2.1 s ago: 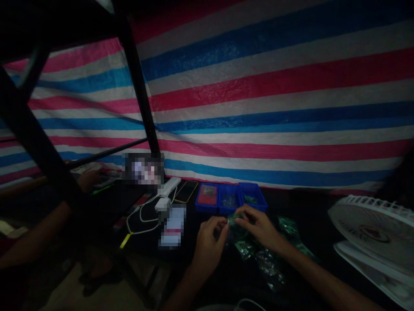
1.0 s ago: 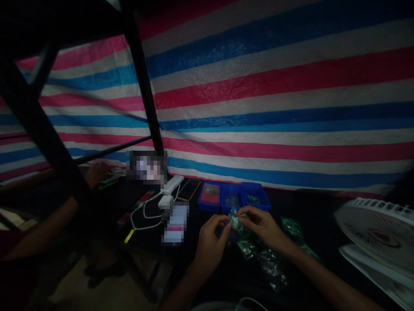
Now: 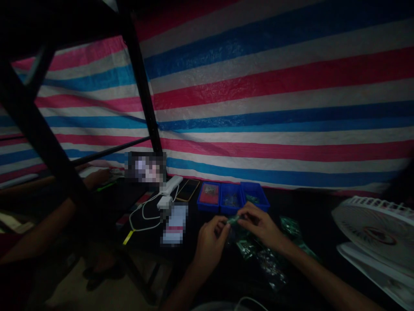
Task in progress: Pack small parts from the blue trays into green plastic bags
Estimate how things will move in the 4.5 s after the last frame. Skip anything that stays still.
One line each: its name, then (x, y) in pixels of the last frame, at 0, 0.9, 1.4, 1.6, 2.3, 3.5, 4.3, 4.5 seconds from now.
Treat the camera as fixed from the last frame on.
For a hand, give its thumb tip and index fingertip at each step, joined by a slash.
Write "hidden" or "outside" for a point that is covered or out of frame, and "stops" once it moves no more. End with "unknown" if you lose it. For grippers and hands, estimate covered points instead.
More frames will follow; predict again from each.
small clear bag with green part: (234, 221) (243, 201) (252, 198) stops
right hand: (239, 220)/(237, 218) (251, 204)/(246, 202) (254, 201)/(255, 187) (251, 204)/(251, 190) (247, 211)/(242, 210) (239, 232)/(242, 233) (246, 212)/(244, 216) (245, 211)/(243, 215)

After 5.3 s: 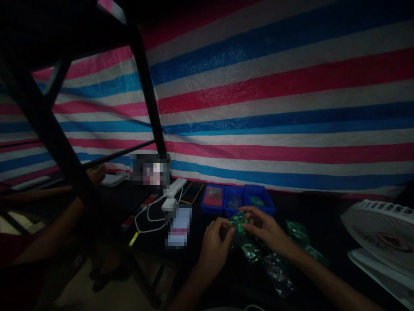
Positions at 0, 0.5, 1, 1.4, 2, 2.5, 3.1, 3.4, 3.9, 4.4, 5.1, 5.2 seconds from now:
left hand: (231, 229)/(232, 229) (230, 228)/(233, 230) (230, 225)/(232, 229) (230, 225)/(231, 229) (230, 225)/(230, 229) (230, 225)/(231, 229) (230, 225)/(231, 229) (231, 225)/(232, 230) (231, 226)/(232, 230) (229, 224)/(234, 222) (231, 227)/(229, 215) (231, 227)/(228, 214)
right hand: (242, 225)/(239, 213) (242, 227)/(245, 233) (241, 225)/(248, 233) (244, 222)/(247, 228) (243, 223)/(244, 227) (243, 222)/(246, 228) (243, 221)/(246, 228) (243, 222)/(250, 230) (244, 222)/(248, 228) (245, 220)/(240, 221) (242, 226)/(241, 211) (242, 225)/(240, 214)

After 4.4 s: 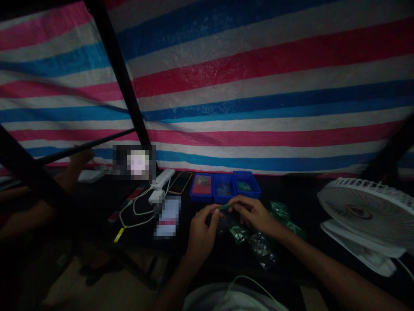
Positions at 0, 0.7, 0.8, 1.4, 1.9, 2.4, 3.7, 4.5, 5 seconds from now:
left hand: (217, 211)/(222, 209) (220, 214)/(217, 203) (219, 214)/(217, 202) (220, 214)/(222, 215) (218, 213)/(222, 207) stops
right hand: (233, 206)/(228, 207) (230, 212)/(229, 197) (230, 211)/(228, 200) (230, 210)/(228, 209) (232, 207)/(228, 206) stops

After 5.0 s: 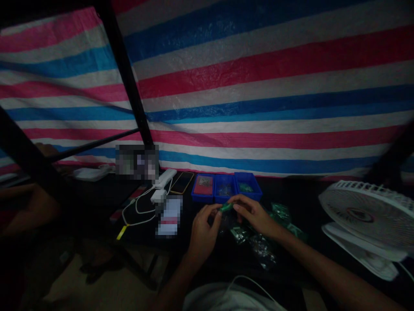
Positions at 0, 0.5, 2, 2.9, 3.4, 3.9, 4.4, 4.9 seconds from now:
small green plastic bag: (226, 208) (226, 208) (225, 206) (225, 208) (227, 208) (229, 209) (246, 187) (252, 184)
left hand: (219, 214)/(224, 207) (219, 213)/(223, 208) (217, 212)/(213, 199) (220, 213)/(223, 211) stops
right hand: (233, 206)/(229, 205) (234, 204)/(229, 205) (230, 214)/(226, 200) (234, 205)/(229, 207) (233, 206)/(231, 206) (232, 208)/(234, 200) (249, 188)/(248, 186) (253, 184)/(258, 181)

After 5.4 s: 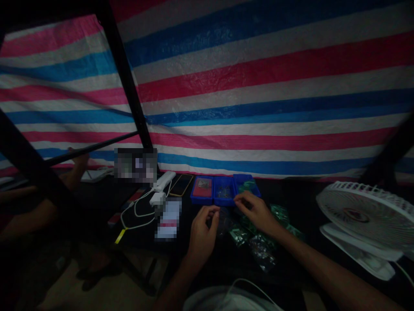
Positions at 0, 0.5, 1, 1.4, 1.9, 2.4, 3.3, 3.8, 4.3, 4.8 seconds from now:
right hand: (237, 202)/(235, 203) (230, 221)/(221, 215) (231, 214)/(228, 217) (232, 209)/(229, 213) (231, 209)/(229, 216) (227, 218)/(229, 218) (229, 213)/(229, 214) (228, 216)/(229, 221) (230, 213)/(230, 214) (230, 213)/(226, 213)

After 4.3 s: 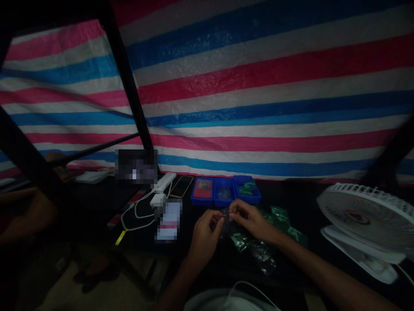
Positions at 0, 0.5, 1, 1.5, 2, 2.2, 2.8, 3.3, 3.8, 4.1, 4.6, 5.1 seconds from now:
small clear bag with dark part: (226, 219) (226, 218) (226, 218) (228, 218) (228, 220) (227, 220) (226, 217) (224, 211) (224, 199) (228, 195) (223, 194) (223, 194)
left hand: (222, 219)/(224, 219) (221, 218)/(224, 219) (221, 218)/(224, 217) (224, 222)/(225, 218) (224, 221)/(225, 219) (224, 220)/(226, 222) (222, 217)/(224, 219) (222, 218)/(224, 219) (221, 217)/(225, 218) (219, 217)/(223, 218) (220, 217)/(224, 219) (228, 230)/(228, 218)
right hand: (230, 215)/(231, 215) (230, 214)/(226, 215) (231, 213)/(227, 214) (229, 216)/(226, 211) (229, 216)/(229, 214) (229, 216)/(230, 216) (230, 215)/(225, 215) (231, 213)/(226, 215) (234, 206)/(228, 205) (240, 197)/(234, 193) (232, 210)/(225, 201) (233, 209)/(227, 199)

